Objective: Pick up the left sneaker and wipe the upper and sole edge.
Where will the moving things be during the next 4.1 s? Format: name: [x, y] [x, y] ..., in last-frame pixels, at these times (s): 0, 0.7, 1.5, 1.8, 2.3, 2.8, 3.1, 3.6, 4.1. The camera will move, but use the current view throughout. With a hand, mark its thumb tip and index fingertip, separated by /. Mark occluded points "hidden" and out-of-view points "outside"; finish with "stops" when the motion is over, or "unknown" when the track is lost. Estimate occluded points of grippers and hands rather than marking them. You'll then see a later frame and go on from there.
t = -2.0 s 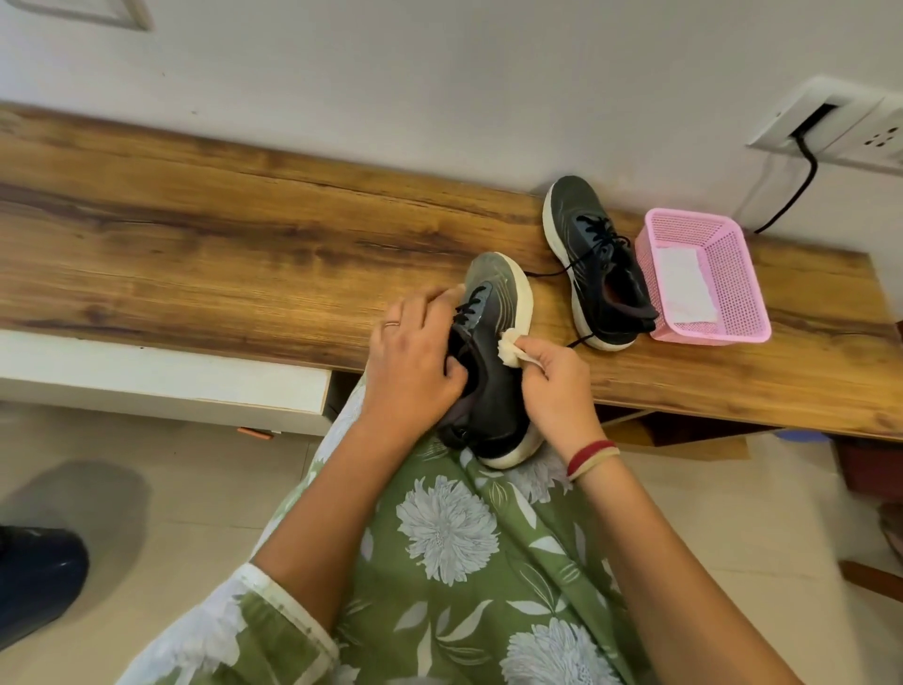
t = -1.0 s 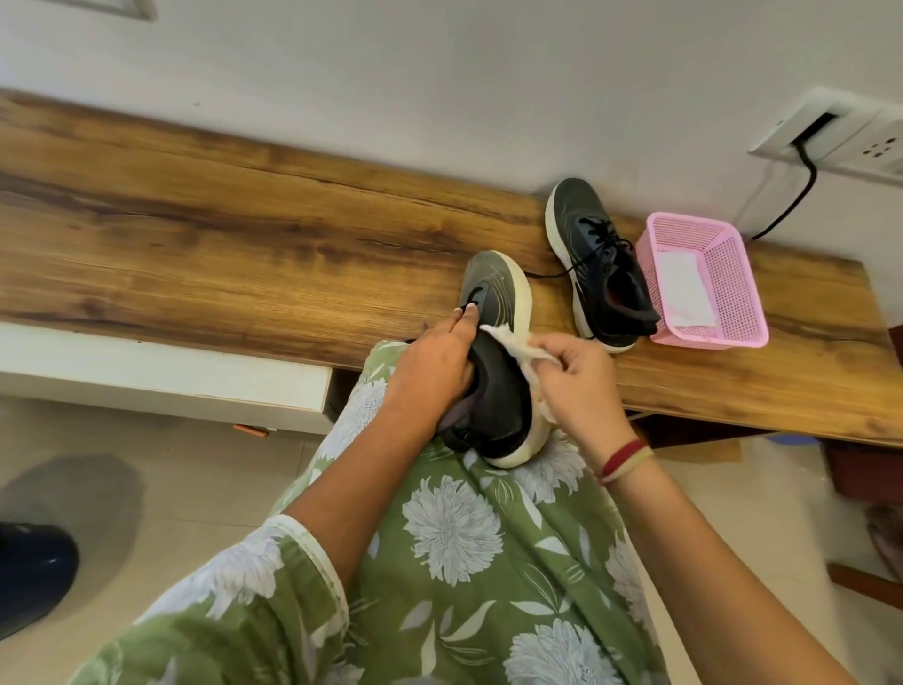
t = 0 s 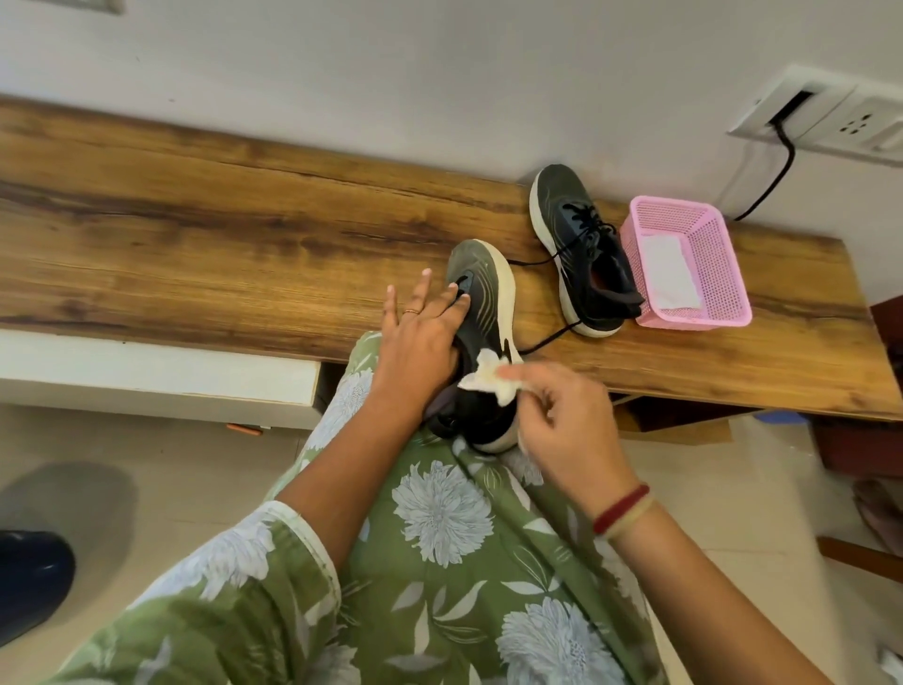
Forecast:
black and grey sneaker with white sole: [480, 346] [476, 345] [476, 348] [480, 352] [481, 353] [485, 353] [491, 318] [487, 330] [485, 338]
crumpled white wipe: [490, 376] [488, 328] [491, 334] [503, 396] [498, 284] [521, 366] [574, 281] [497, 256] [529, 281]
left hand: [447, 329]/[464, 286] [440, 329]/[455, 286] [445, 335]/[462, 291] [446, 339]/[469, 296] [450, 338]/[465, 292] [449, 338]/[461, 288] [450, 316]/[482, 261] [460, 318]/[479, 278] [449, 316]/[464, 259]
right hand: [525, 387]/[494, 368] [519, 349]/[491, 317] [517, 366]/[490, 334] [536, 441]/[501, 396] [519, 311]/[497, 289] [538, 368]/[503, 351] [583, 275]/[575, 243] [516, 287]/[499, 259] [543, 273]/[523, 252]

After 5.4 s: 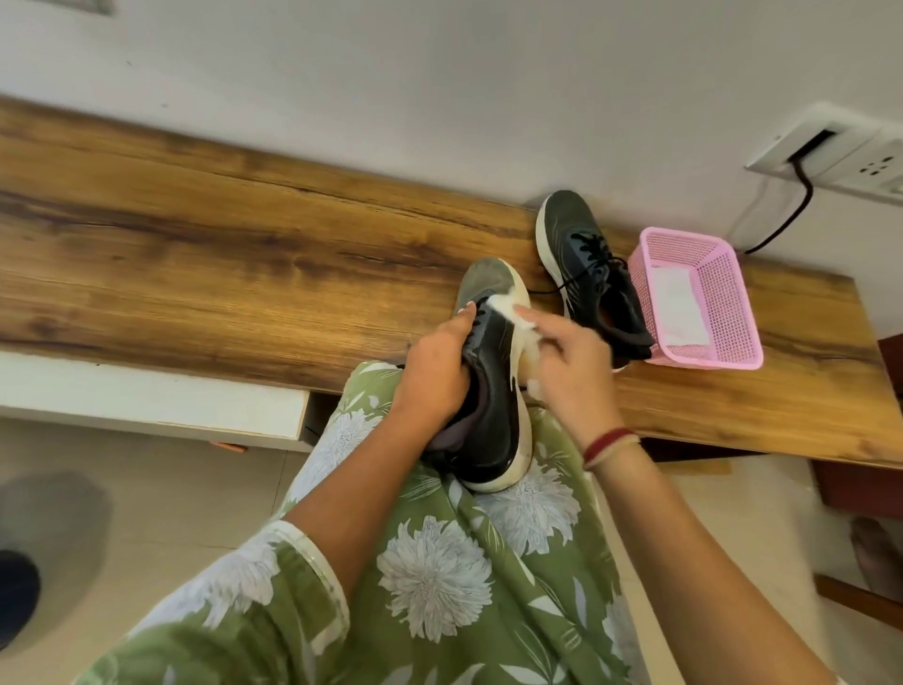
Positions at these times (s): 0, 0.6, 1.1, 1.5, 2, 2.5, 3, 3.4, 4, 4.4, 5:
crumpled white wipe: [515, 316] [556, 272] [500, 260] [518, 279] [521, 331] [551, 418] [516, 276] [520, 367] [564, 381] [545, 429] [514, 495]
left hand: [459, 346]/[473, 300] [466, 343]/[476, 299] [464, 345]/[474, 297] [463, 347]/[478, 297] [466, 348]/[479, 299] [470, 344]/[479, 300] [467, 344]/[479, 299] [470, 345]/[481, 305] [470, 341]/[483, 300] [470, 342]/[482, 301] [474, 340]/[491, 304]
right hand: [541, 342]/[513, 307] [569, 260]/[551, 247] [513, 262]/[496, 255] [539, 303]/[521, 277] [532, 369]/[513, 334] [558, 405]/[519, 403] [541, 299]/[519, 278] [532, 391]/[505, 365] [580, 416]/[563, 368] [561, 469]/[544, 414] [529, 500]/[507, 451]

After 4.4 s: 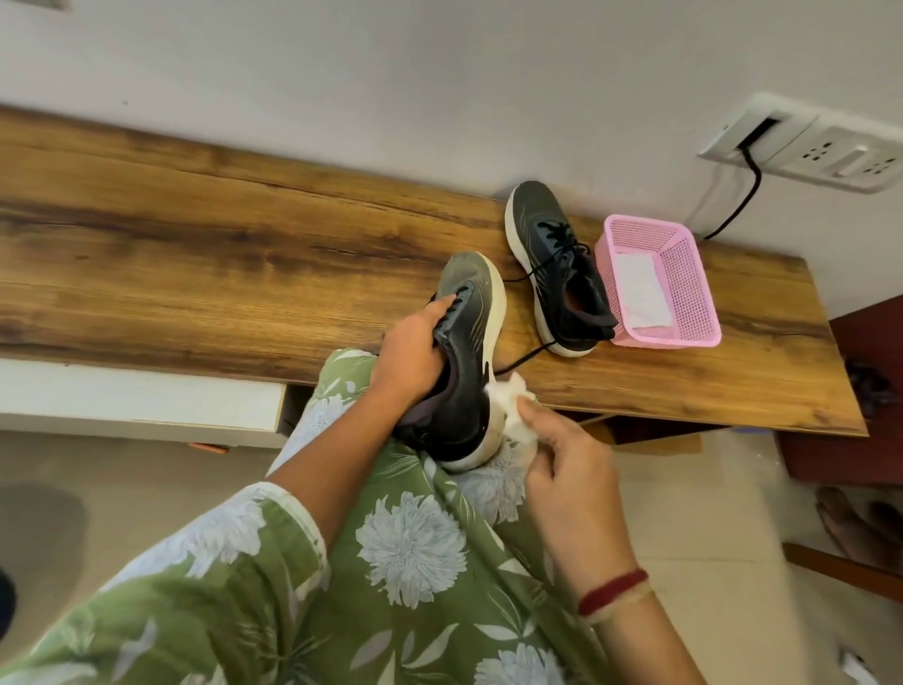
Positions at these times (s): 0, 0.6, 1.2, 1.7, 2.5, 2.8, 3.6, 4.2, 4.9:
black and grey sneaker with white sole: [463, 363] [463, 357] [457, 285] [437, 337] [437, 342] stops
crumpled white wipe: [512, 405] [482, 467] [560, 420] [555, 344] [517, 335] [483, 341] [466, 351] [481, 354] [476, 356]
left hand: [441, 328]/[452, 288] [444, 326]/[460, 290] [454, 257]/[501, 223] [450, 315]/[499, 315] [479, 325]/[474, 279] [469, 329]/[462, 297] [478, 314]/[458, 289] stops
right hand: [528, 442]/[511, 392] [497, 471]/[475, 426] [597, 417]/[531, 373] [562, 335]/[545, 324] [528, 358]/[522, 327] [495, 360]/[482, 329] [482, 359]/[473, 341] [496, 364]/[488, 348] [487, 370]/[465, 351]

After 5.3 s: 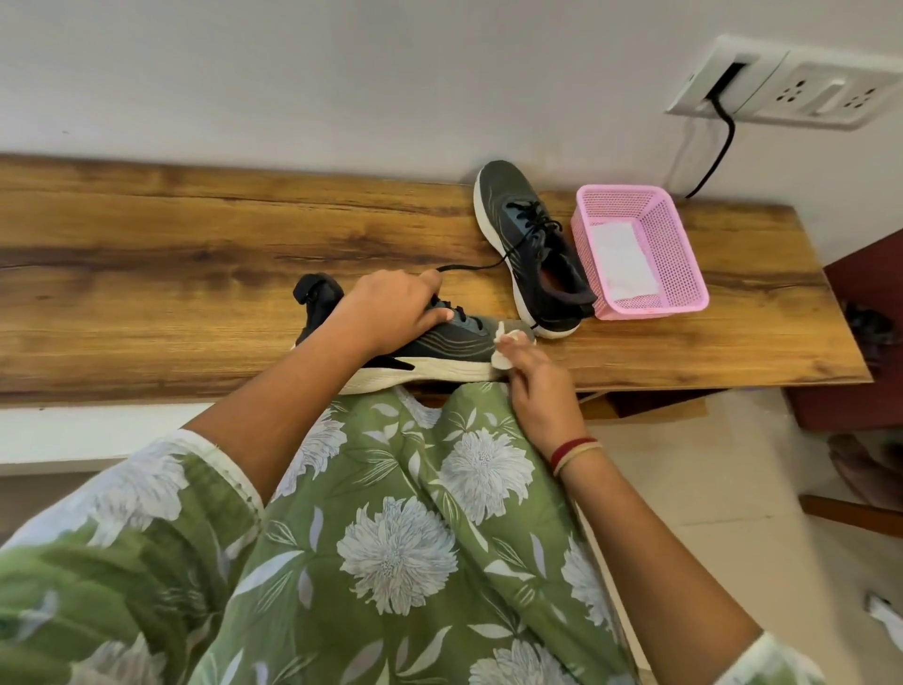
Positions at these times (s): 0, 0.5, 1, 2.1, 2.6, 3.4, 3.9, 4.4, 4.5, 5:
black and grey sneaker with white sole: [413, 343] [413, 344] [412, 345] [410, 343] [397, 340] stops
crumpled white wipe: [505, 347] [509, 350] [512, 370] [534, 357] [544, 361] [480, 305] [462, 366] [453, 313] [462, 321] [528, 324]
left hand: [452, 303]/[428, 279] [453, 303]/[428, 281] [454, 303]/[430, 279] [455, 303]/[430, 279] [418, 332]/[405, 308] [462, 335]/[418, 298] [464, 332]/[427, 301] [458, 361]/[423, 305] [455, 356]/[420, 308] [456, 351]/[424, 313]
right hand: [518, 368]/[500, 338] [520, 372]/[499, 340] [523, 392]/[502, 366] [539, 336]/[522, 329] [556, 342]/[541, 343] [495, 331]/[483, 312] [474, 378]/[457, 372] [473, 336]/[458, 320] [480, 346]/[463, 329] [541, 322]/[528, 312]

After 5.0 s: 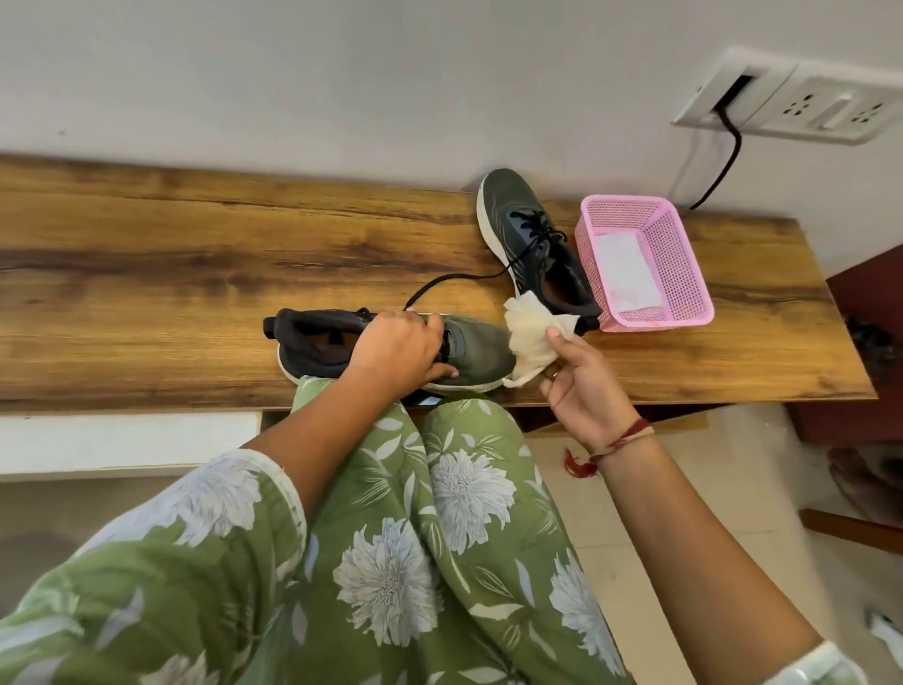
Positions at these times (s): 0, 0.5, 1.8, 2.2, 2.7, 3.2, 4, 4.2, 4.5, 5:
crumpled white wipe: [532, 336] [529, 360] [496, 318] [485, 360] [484, 385] [490, 338] [474, 374] [493, 298] [463, 324] [495, 265]
left hand: [458, 363]/[426, 323] [458, 359]/[424, 313] [460, 359]/[425, 315] [460, 358]/[423, 314] [464, 357]/[427, 311] [463, 354]/[428, 312] [458, 356]/[429, 309] [463, 356]/[429, 315] [461, 356]/[433, 318] [467, 359]/[443, 302]
right hand: [546, 335]/[533, 325] [538, 334]/[528, 331] [524, 331]/[509, 319] [514, 368]/[491, 353] [511, 394]/[484, 386] [504, 371]/[487, 366] [506, 375]/[477, 362] [523, 315]/[503, 294] [485, 350]/[466, 328] [510, 284]/[497, 266]

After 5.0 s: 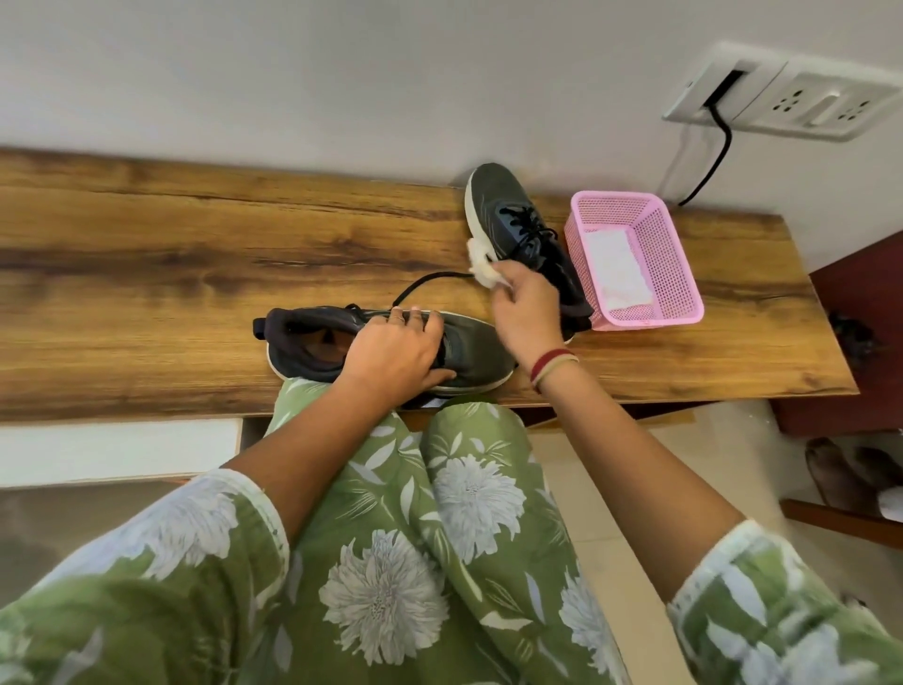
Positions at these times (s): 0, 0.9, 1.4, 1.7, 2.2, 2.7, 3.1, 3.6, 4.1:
crumpled white wipe: [484, 264] [465, 329] [540, 371] [482, 331] [500, 336] [484, 355] [523, 316] [479, 308] [463, 315]
left hand: [455, 362]/[430, 302] [454, 361]/[423, 315] [457, 364]/[428, 313] [452, 361]/[427, 316] [453, 364]/[431, 316] [456, 372]/[447, 315] [450, 377]/[425, 353] [430, 370]/[414, 370] [421, 374]/[414, 387]
right hand: [499, 284]/[486, 265] [479, 348]/[468, 336] [553, 375]/[536, 353] [512, 351]/[495, 319] [532, 362]/[509, 335] [507, 380]/[485, 363] [534, 322]/[531, 295] [497, 301]/[485, 290] [472, 315]/[459, 288]

